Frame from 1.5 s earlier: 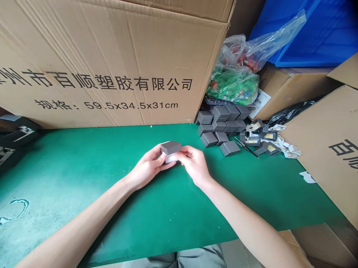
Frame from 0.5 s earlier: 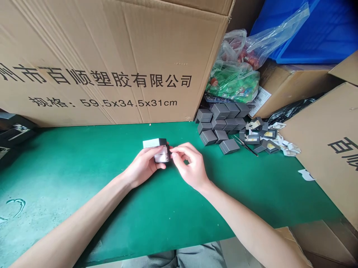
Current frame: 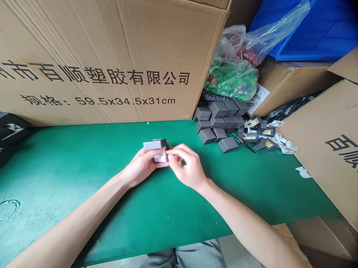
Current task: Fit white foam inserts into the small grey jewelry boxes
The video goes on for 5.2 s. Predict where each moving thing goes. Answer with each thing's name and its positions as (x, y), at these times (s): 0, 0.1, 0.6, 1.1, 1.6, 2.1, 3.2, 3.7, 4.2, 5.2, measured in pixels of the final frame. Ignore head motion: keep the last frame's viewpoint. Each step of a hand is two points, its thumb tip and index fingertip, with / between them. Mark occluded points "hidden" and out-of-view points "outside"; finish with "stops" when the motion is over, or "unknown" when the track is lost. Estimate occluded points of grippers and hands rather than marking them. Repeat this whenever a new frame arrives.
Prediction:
grey jewelry box with white lining: (157, 151) (158, 151) (167, 150) (164, 151) (157, 146) (166, 149) (162, 149) (153, 149) (154, 149) (163, 155)
left hand: (164, 148)/(169, 145) (165, 147)/(169, 145) (171, 159)/(171, 140) (170, 158)/(169, 138) (159, 145)/(163, 139) (163, 146)/(167, 135) (166, 148)/(169, 141) (164, 147)/(165, 144) (164, 147)/(165, 142) (167, 154)/(172, 144)
right hand: (171, 157)/(165, 156) (171, 156)/(166, 156) (173, 152)/(168, 153) (172, 154)/(167, 156) (169, 156)/(165, 156) (170, 148)/(170, 151) (167, 152)/(171, 154) (160, 160)/(169, 161) (161, 160)/(169, 161) (167, 159)/(166, 151)

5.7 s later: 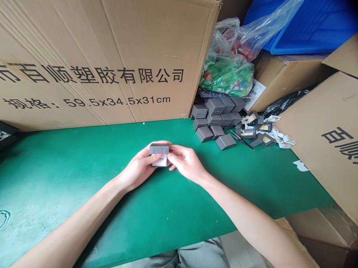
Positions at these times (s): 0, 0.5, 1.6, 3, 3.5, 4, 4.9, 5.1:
grey jewelry box with white lining: (159, 155) (159, 155) (162, 145) (155, 149) (154, 150) (147, 147) (149, 152) (148, 151)
left hand: (162, 151)/(168, 143) (162, 151)/(167, 143) (162, 147)/(163, 140) (161, 147)/(163, 144) (159, 149)/(160, 145) (152, 141)/(156, 142) (153, 144)/(155, 141) (154, 144)/(155, 142)
right hand: (167, 154)/(160, 150) (164, 155)/(159, 150) (167, 150)/(166, 139) (169, 148)/(165, 143) (168, 149)/(165, 149) (168, 151)/(164, 152) (197, 150)/(191, 146) (257, 155)/(253, 149)

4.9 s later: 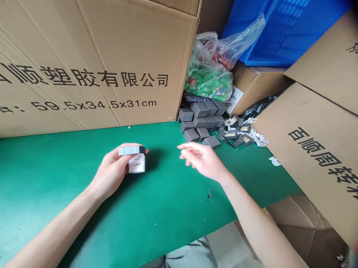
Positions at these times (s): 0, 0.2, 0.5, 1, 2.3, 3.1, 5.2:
grey jewelry box with white lining: (134, 159) (133, 158) (133, 157) (134, 153) (136, 150) (135, 152) (138, 159)
white foam insert: hidden hidden hidden hidden (232, 122) (222, 126) (170, 236)
left hand: (139, 150)/(141, 147) (140, 150)/(141, 148) (141, 149)/(142, 147) (137, 147)/(141, 145) (138, 148)/(141, 142) (126, 138)/(141, 141) (130, 144)/(145, 147)
right hand: (184, 153)/(178, 150) (238, 155)/(235, 150) (272, 164)/(272, 156) (258, 140)/(255, 135) (240, 124)/(236, 122) (228, 121)/(225, 120) (165, 190)/(154, 189)

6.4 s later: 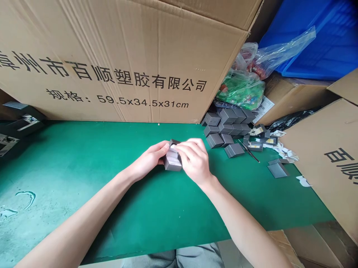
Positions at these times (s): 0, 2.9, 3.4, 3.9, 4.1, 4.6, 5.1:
grey jewelry box with white lining: (173, 157) (186, 153) (186, 154) (185, 154) (184, 152) (183, 151) (178, 149)
white foam insert: (174, 148) hidden hidden hidden hidden (187, 145) (180, 143)
right hand: (180, 150)/(171, 149) (188, 144)/(183, 138) (187, 146)/(183, 139) (188, 147)/(184, 136) (188, 145)/(184, 136) (187, 144)/(185, 138) (199, 133)/(182, 142)

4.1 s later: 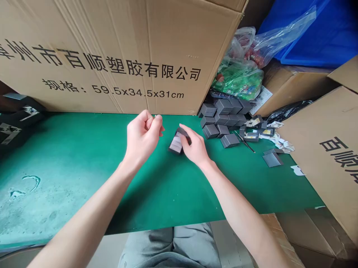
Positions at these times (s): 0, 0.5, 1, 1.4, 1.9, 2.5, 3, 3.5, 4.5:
grey jewelry box with white lining: (178, 141) (177, 141) (172, 138) (168, 132) (174, 136) (172, 133) (175, 135) (173, 135) (182, 141)
white foam insert: hidden (181, 135) (174, 133) (168, 128) (173, 134) (171, 129) (176, 130) hidden hidden
left hand: (162, 118)/(149, 131) (178, 153)/(174, 127) (174, 151)/(172, 133) (174, 145)/(164, 125) (180, 150)/(170, 129) (179, 146)/(168, 126) (179, 146)/(172, 127) (180, 148)/(171, 127) outside
right hand: (182, 135)/(178, 126) (181, 133)/(180, 128) (192, 122)/(176, 133) (179, 129)/(175, 132) (174, 135)/(170, 134) (181, 127)/(172, 131) (187, 124)/(180, 120) (176, 134)/(179, 137) (181, 136)/(184, 136)

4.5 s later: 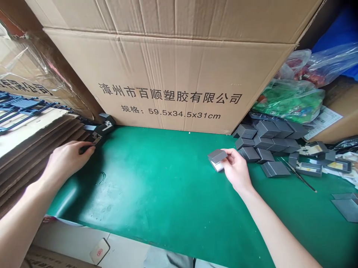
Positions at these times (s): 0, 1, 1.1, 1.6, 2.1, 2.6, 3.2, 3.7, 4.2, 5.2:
grey jewelry box with white lining: (218, 159) (227, 152) (228, 151) (225, 152) (224, 152) (230, 154) (249, 149) stops
unlined grey jewelry box: (88, 145) (206, 152) stops
left hand: (94, 147)/(93, 147) (210, 165)/(205, 171) (211, 165)/(204, 170) (195, 147)/(186, 155) (204, 156)/(196, 136) (205, 166)/(202, 136) (204, 163)/(202, 136) stops
right hand: (218, 154)/(219, 153) (230, 150)/(230, 147) (233, 150)/(233, 149) (232, 150)/(229, 153) (231, 150)/(227, 152) (242, 153)/(236, 157) outside (349, 171)/(347, 173) (343, 169)/(346, 173) (346, 173)/(344, 173)

